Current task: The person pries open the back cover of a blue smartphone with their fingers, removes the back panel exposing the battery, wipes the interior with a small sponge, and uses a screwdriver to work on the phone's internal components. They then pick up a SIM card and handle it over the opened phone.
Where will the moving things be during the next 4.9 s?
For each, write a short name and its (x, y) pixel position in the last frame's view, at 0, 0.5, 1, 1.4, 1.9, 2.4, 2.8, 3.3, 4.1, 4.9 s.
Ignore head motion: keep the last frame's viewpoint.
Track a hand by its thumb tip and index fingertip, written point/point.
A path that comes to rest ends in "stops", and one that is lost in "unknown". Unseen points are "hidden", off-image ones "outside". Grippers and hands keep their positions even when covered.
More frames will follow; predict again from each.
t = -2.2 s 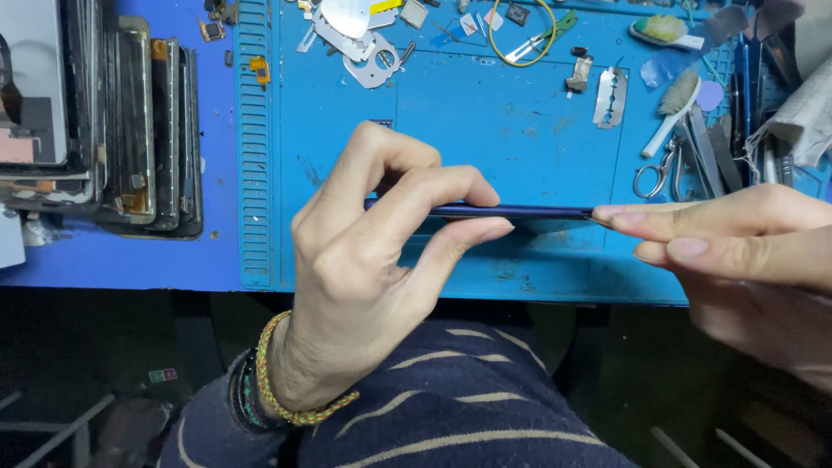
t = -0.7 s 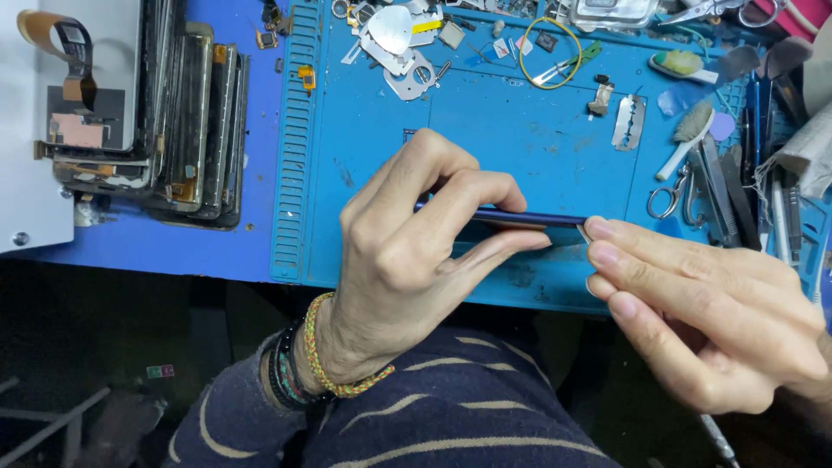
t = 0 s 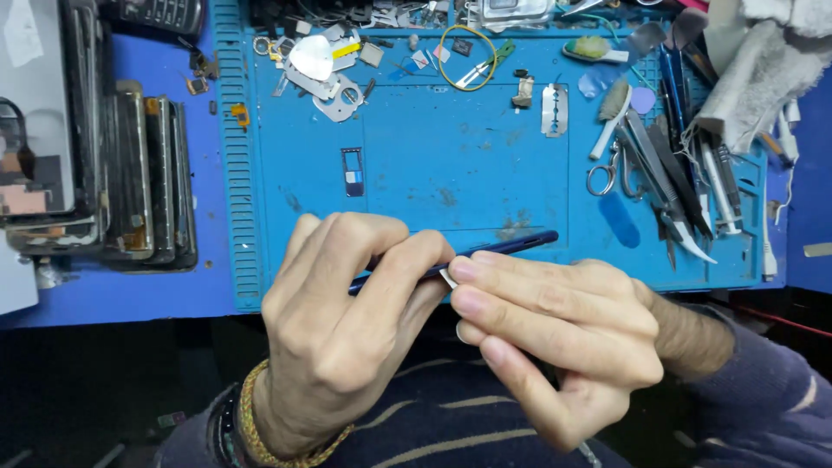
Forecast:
blue smartphone: (455, 260) (442, 238) (381, 256) (395, 227) (359, 221) (347, 218) (362, 233) (348, 238) (403, 264) (507, 245)
thin metal pry tool: (449, 278) (510, 229) (551, 196) stops
purple plastic pick: (641, 100) (641, 100) (641, 100) (632, 70) (660, 71) (702, 72) (460, 191) (457, 201) (524, 213) (621, 186)
left hand: (447, 269)/(437, 243) (443, 262)/(400, 222) (431, 268)/(356, 176) (437, 220)/(362, 183) (295, 179)/(288, 188) (234, 184)/(262, 192) (331, 202)/(312, 197) (307, 210)/(318, 202) (466, 207)/(429, 243) (575, 218)/(552, 211)
right hand: (503, 318)/(494, 305) (647, 183)/(664, 121) (667, 99)/(666, 77) (654, 90)/(650, 66) (645, 93)/(634, 72) (709, 105)/(727, 59) (460, 207)/(474, 180) (463, 228)/(472, 205) (502, 214)/(549, 221) (612, 197)/(667, 210)

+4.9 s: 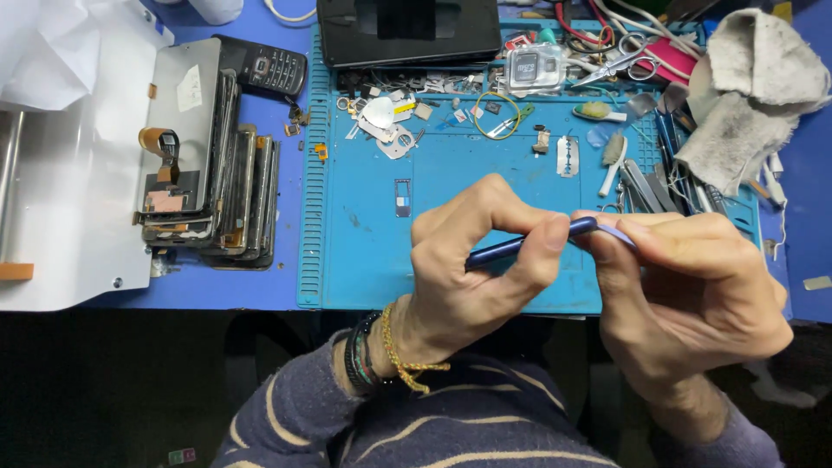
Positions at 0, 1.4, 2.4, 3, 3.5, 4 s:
blue smartphone: (517, 244) (494, 241) (504, 239) (516, 249) (526, 256) (548, 250)
purple plastic pick: (615, 234) (581, 234) (540, 229) (523, 247) (561, 268) (593, 253)
left hand: (560, 224)/(546, 223) (542, 217)/(502, 233) (485, 227)/(494, 234) (504, 213)/(499, 225) (533, 270)/(527, 253) (541, 260)/(526, 238)
right hand: (599, 232)/(639, 239) (571, 230)/(602, 240) (581, 226)/(552, 229) (548, 233)/(532, 246) (571, 255)/(579, 265) (587, 258)/(609, 257)

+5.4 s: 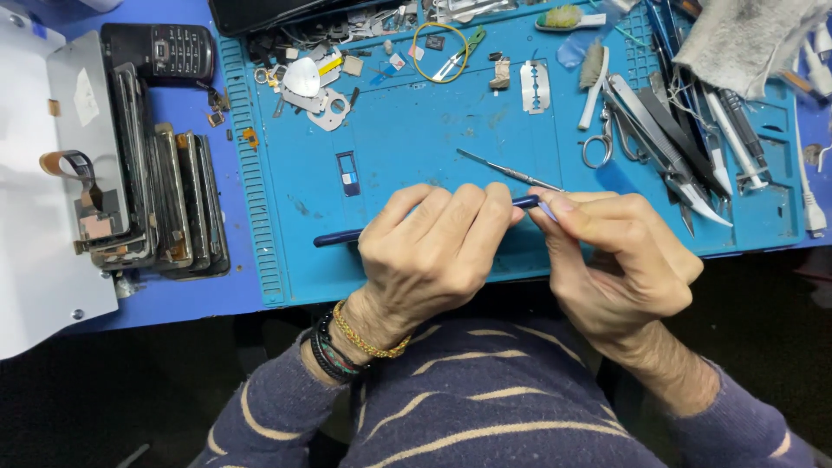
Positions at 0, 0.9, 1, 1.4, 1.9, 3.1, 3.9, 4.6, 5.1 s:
blue smartphone: (426, 221) (417, 222) (429, 208) (411, 205) (426, 206) (414, 196) (364, 230) (355, 239) (361, 244)
purple plastic pick: (547, 211) (520, 203) (524, 182) (526, 153) (552, 147) (541, 150) (474, 220) (446, 228) (418, 238)
left hand: (518, 201)/(494, 189) (482, 221)/(465, 180) (420, 229)/(402, 172) (311, 197)/(305, 152) (293, 206)/(318, 164) (334, 221)/(335, 169) (293, 209)/(296, 205) (305, 211)/(315, 209) (333, 218)/(332, 222)
right hand: (539, 200)/(566, 206) (539, 204)/(525, 200) (535, 189)/(532, 185) (518, 161)/(531, 151) (545, 152)/(565, 142) (541, 159)/(555, 147) (475, 220)/(480, 210) (456, 226)/(451, 225) (431, 241)/(425, 237)

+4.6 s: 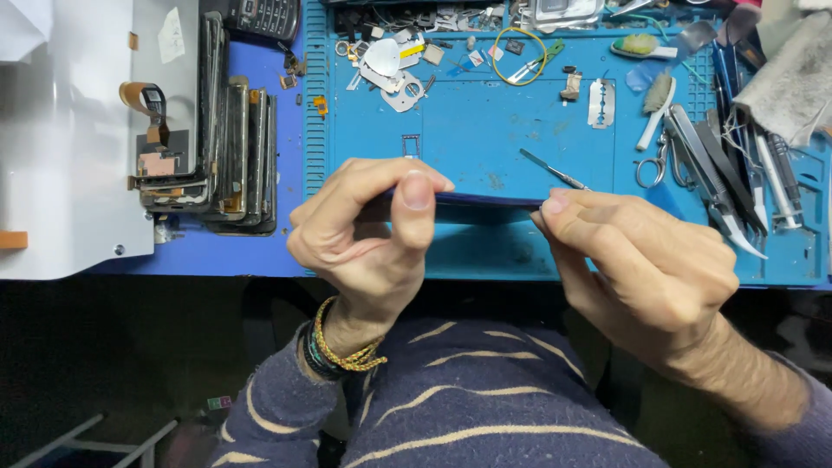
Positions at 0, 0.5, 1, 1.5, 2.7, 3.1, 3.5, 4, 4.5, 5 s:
blue smartphone: (455, 205) (470, 208) (480, 216) (511, 217) (539, 224) (532, 234) (537, 246) (542, 279) (513, 221) (541, 226)
purple plastic pick: (545, 208) (525, 212) (530, 219) (545, 230) (657, 230) (634, 232) (639, 232) (639, 223) (635, 216) (641, 228)
left hand: (415, 169)/(417, 171) (450, 177)/(442, 183) (452, 188)/(481, 163) (496, 195)/(512, 186) (599, 216)/(556, 199) (588, 217)/(540, 211) (600, 216)/(590, 206) (607, 245)/(595, 245) (557, 195)/(531, 209) (562, 188)/(531, 213)
right hand: (550, 210)/(557, 204) (531, 218)/(541, 209) (524, 216)/(548, 205) (540, 223)/(565, 208) (634, 221)/(677, 229) (617, 224)/(652, 228) (626, 229)/(663, 229) (654, 231)/(671, 223) (624, 216)/(674, 211) (637, 229)/(668, 216)

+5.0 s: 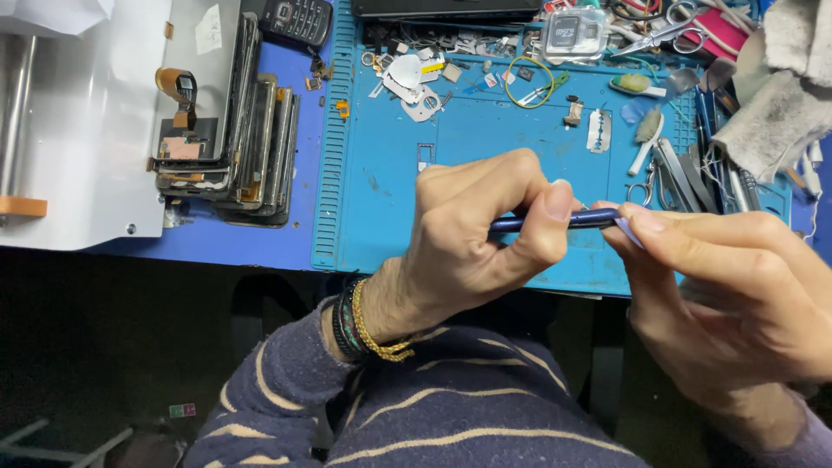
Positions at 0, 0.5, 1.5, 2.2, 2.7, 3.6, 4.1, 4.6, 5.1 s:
blue smartphone: (546, 222) (599, 227) (488, 210) (495, 221) (488, 222) (492, 256) (511, 241) (499, 197) (520, 179)
blue phone back cover: hidden hidden hidden hidden hidden (492, 254) (511, 238) (496, 194) (510, 175)
purple plastic pick: (629, 231) (623, 232) (587, 225) (599, 226) (584, 219) (631, 196) hidden hidden hidden
left hand: (567, 188)/(537, 211) (593, 188)/(566, 215) (551, 224)/(540, 192) (564, 210)/(543, 201) (560, 214)/(540, 204) (467, 250)/(468, 219) (519, 288)/(504, 185) (509, 236)/(491, 144) (525, 222)/(498, 119)
right hand: (625, 234)/(652, 221) (634, 233)/(641, 224) (577, 223)/(598, 227) (590, 216)/(613, 221) (606, 227)/(598, 218) (567, 272)/(581, 233) (578, 228)/(587, 197) (525, 215)/(576, 136) (545, 183)/(560, 96)

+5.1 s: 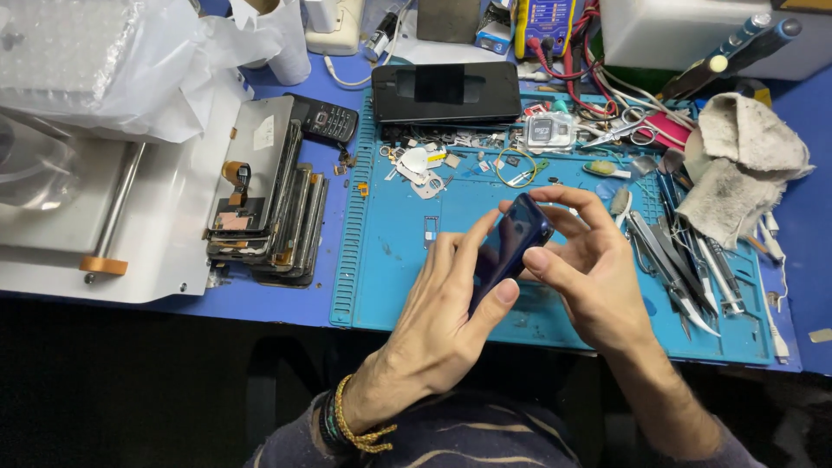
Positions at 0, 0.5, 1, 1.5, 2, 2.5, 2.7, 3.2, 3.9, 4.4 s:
blue smartphone: (510, 254) (512, 242) (525, 239) (601, 238) (585, 266) (576, 273) (574, 276) (568, 277) (563, 280) (563, 273)
blue phone back cover: (502, 251) (493, 240) (509, 231) (422, 228) (357, 256) (360, 268) stops
blue SIM card tray: (430, 230) (430, 230) (430, 230) (430, 230) (430, 230) (430, 230) (430, 230) (427, 242) (346, 276) (346, 276)
left hand: (514, 286)/(490, 210) (494, 283)/(476, 206) (501, 289)/(477, 219) (413, 273)/(429, 217) (355, 283)/(306, 219) (411, 259)/(395, 227) (430, 264)/(427, 226) (435, 262)/(419, 236) (366, 299)/(343, 238) (334, 308)/(318, 329)
right hand: (529, 256)/(536, 192) (515, 259)/(528, 188) (546, 235)/(561, 179) (655, 226)/(647, 182) (632, 245)/(613, 200) (615, 255)/(603, 212) (613, 261)/(603, 218) (606, 265)/(595, 213) (603, 266)/(594, 224) (601, 259)/(592, 216)

